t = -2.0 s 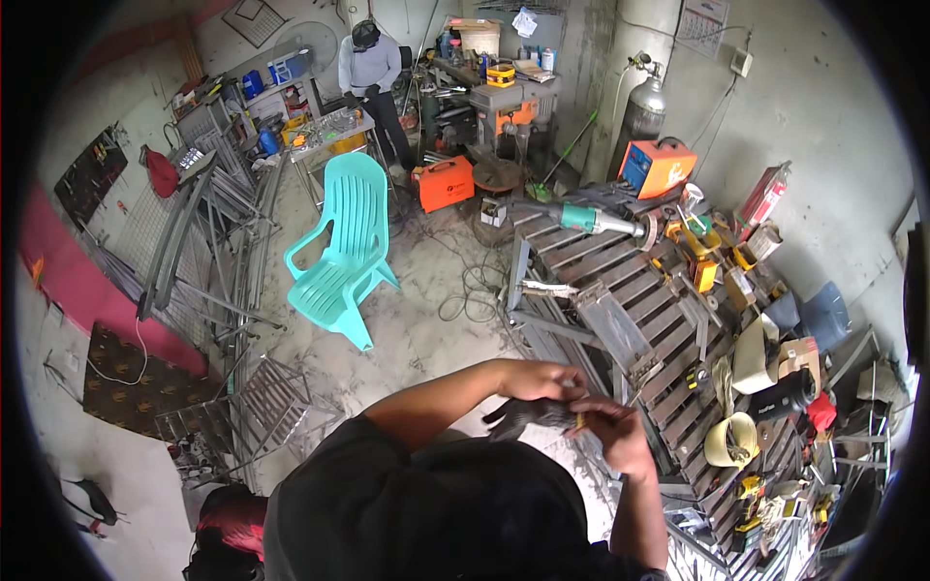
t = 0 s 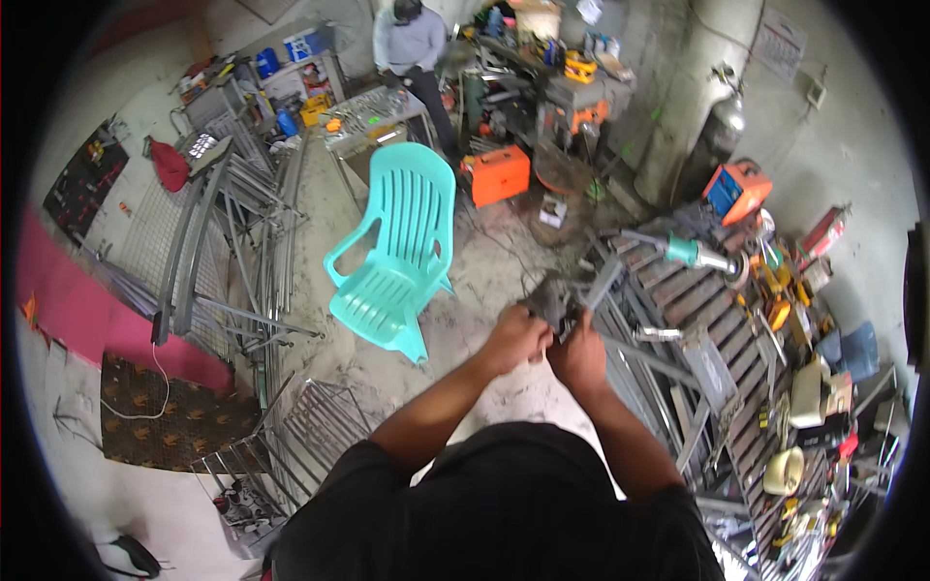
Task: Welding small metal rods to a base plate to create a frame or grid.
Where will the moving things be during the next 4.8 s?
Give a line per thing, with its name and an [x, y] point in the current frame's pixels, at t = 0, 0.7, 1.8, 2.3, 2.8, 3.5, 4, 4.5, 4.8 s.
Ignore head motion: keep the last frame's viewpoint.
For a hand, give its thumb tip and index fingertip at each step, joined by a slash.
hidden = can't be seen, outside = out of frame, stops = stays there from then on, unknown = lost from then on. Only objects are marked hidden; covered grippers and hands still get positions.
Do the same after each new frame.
left hand: [545, 325]/[538, 342] [544, 265]/[577, 271] [566, 251]/[584, 255] [563, 311]/[548, 266] [559, 319]/[548, 265] [572, 335]/[557, 264] [587, 356]/[577, 281] [576, 345]/[565, 268] [574, 345]/[555, 279]
right hand: [555, 330]/[568, 327] [553, 344]/[557, 343] [546, 367]/[557, 374] [546, 345]/[552, 336] [542, 351]/[543, 351] [579, 282]/[588, 289] [573, 273]/[574, 286] [565, 282]/[575, 292] [555, 292]/[560, 299]

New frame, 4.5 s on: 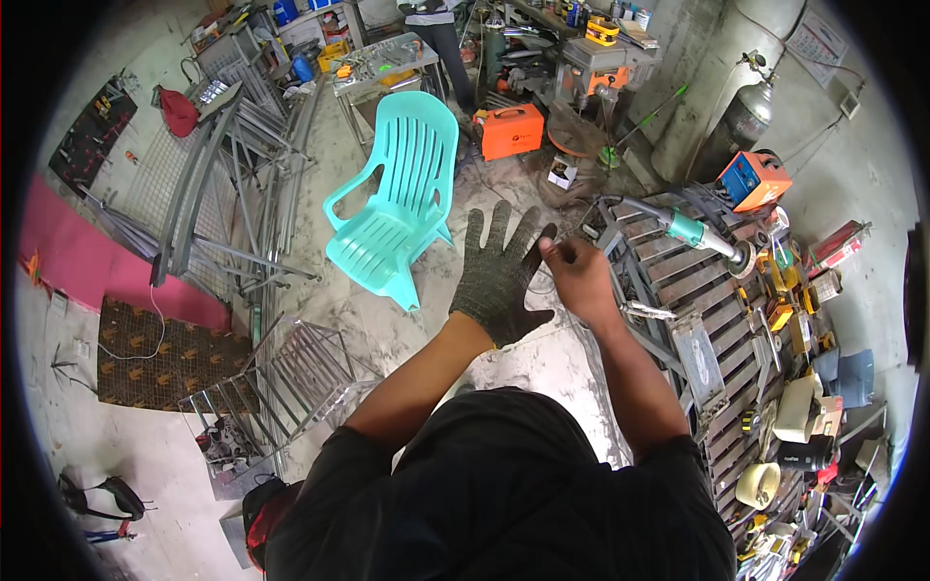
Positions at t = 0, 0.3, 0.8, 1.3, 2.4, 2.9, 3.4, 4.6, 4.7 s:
left hand: [554, 310]/[550, 227] [552, 311]/[539, 238] [552, 315]/[543, 245] [539, 312]/[543, 255] [510, 292]/[506, 256] [506, 299]/[500, 249] [512, 282]/[485, 211] [510, 300]/[469, 222] [455, 292]/[440, 204]
right hand: [550, 242]/[562, 255] [539, 252]/[544, 260] [544, 251]/[549, 260] [543, 265]/[557, 269] [479, 311]/[485, 315] [493, 322]/[505, 320] [477, 332]/[489, 341] [528, 278]/[524, 252] [511, 285]/[506, 265]

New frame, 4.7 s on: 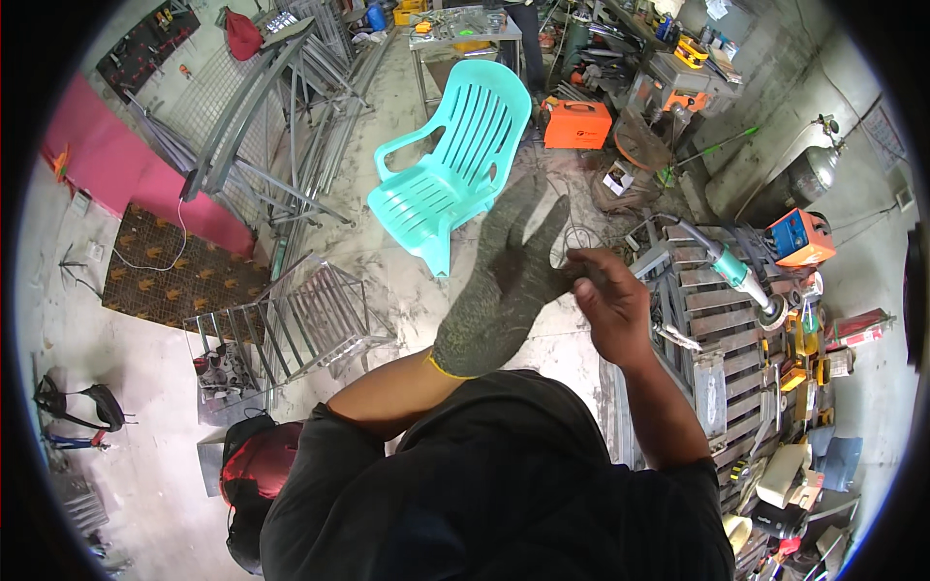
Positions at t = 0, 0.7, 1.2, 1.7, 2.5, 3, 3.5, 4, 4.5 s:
left hand: [535, 275]/[530, 180] [439, 197]/[488, 172] [419, 194]/[485, 148] [349, 177]/[458, 102] [440, 228]/[494, 141] [519, 276]/[582, 232] [532, 296]/[586, 231] [528, 280]/[584, 241] [541, 275]/[572, 268]
right hand: [572, 279]/[570, 258] [502, 335]/[502, 320] [503, 327]/[517, 307] [472, 348]/[484, 332] [521, 325]/[538, 300] [531, 355]/[537, 335] [551, 337]/[566, 324] [554, 336]/[545, 298] [564, 314]/[560, 286]

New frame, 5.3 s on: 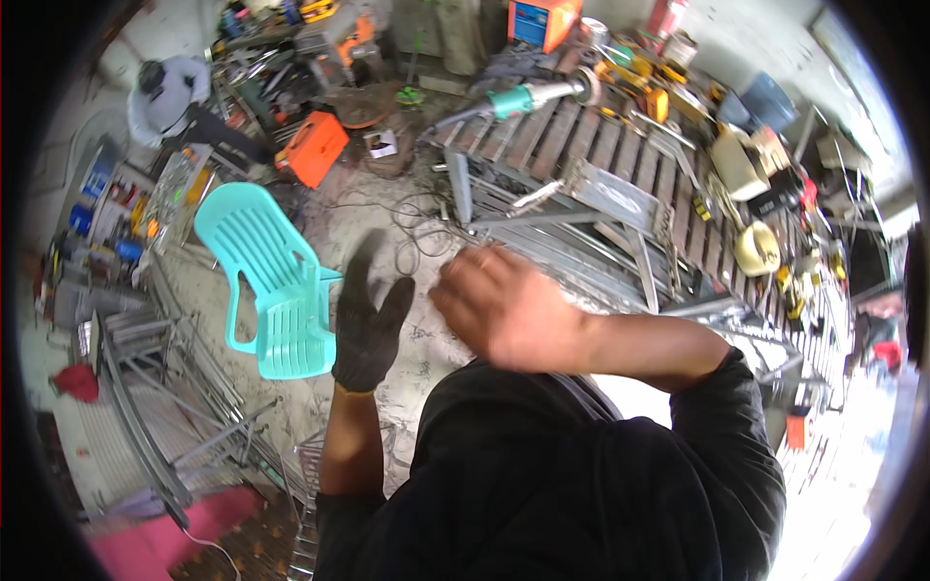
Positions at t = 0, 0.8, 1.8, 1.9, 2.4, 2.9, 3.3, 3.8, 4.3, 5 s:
left hand: [413, 287]/[376, 238] [481, 216]/[450, 162] [286, 215]/[248, 226] [277, 224]/[243, 233] [248, 191]/[284, 155] [308, 255]/[310, 253] [359, 158]/[353, 166] [469, 153]/[467, 139] [464, 111]/[466, 96] [526, 26]/[530, 14]
right hand: [464, 324]/[444, 291] [457, 270]/[461, 257] [343, 292]/[338, 269] [337, 300]/[333, 281] [318, 267]/[324, 259] [404, 227]/[409, 218] [419, 282]/[433, 279] [442, 325]/[462, 328] [491, 315]/[510, 318] [500, 239]/[519, 246]

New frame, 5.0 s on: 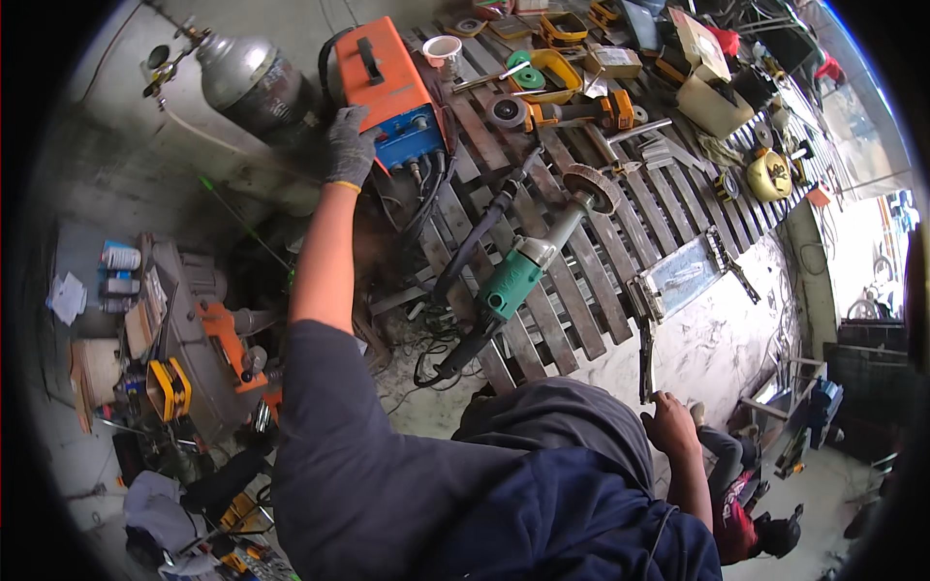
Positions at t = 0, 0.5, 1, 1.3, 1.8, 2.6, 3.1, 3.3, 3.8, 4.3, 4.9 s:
black TIG welding torch: [510, 189] [510, 189] [510, 189] [509, 173] [461, 180] [269, 549] [592, 580] [652, 526] [723, 546] outside outside
left hand: [378, 130]/[367, 108] [383, 131]/[375, 112] [425, 186]/[411, 163] [513, 186]/[484, 167] [461, 196]/[442, 174] [285, 516]/[265, 510] outside [577, 579]/[598, 565] [483, 489]/[480, 464] [537, 432]/[533, 409] [559, 430]/[558, 411]
right hand: [644, 418]/[654, 401] [645, 392]/[654, 380] [651, 429]/[660, 411] [658, 452]/[669, 435] [643, 498]/[655, 484] [631, 510]/[639, 494] [575, 570]/[560, 549] [648, 515]/[641, 520] [689, 560]/[711, 555] outside outside

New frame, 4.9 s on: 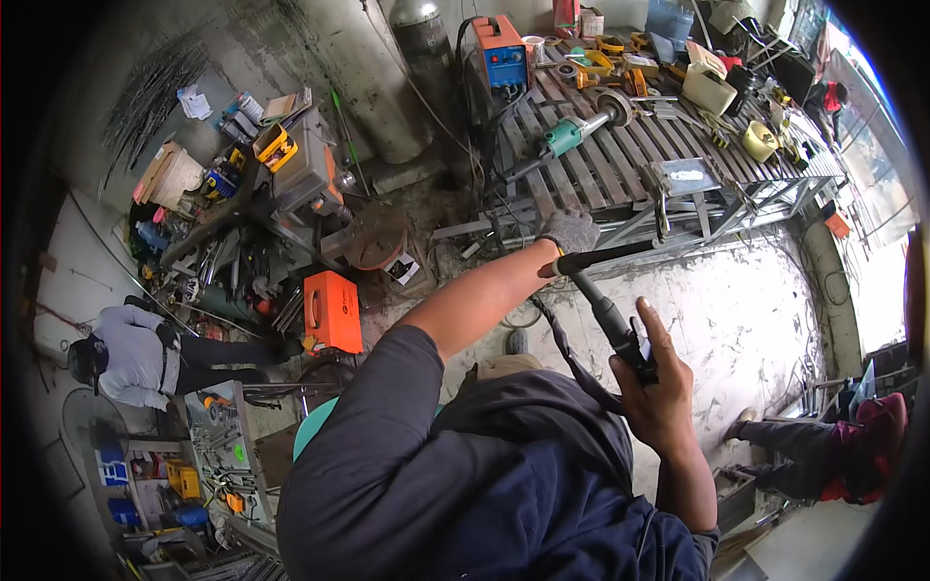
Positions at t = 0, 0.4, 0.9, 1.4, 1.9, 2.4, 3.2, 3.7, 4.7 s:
black TIG welding torch: [615, 325] [725, 349] [771, 340] [744, 275] hidden hidden [592, 74] [626, 115] [845, 331]
left hand: [588, 245]/[588, 234] [492, 313]/[486, 310] [441, 272]/[436, 275] [420, 5]/outside outside outside [652, 79]/[660, 71] [691, 117]/[699, 107] [604, 230]/[603, 228]
right hand: [620, 364]/[641, 303] [718, 369]/[747, 326] [760, 349]/[787, 318] [717, 251]/[751, 257] [716, 249]/[750, 254] [720, 279]/[756, 279] [574, 66]/[587, 36] [611, 114]/[634, 73] [835, 318]/[872, 308]

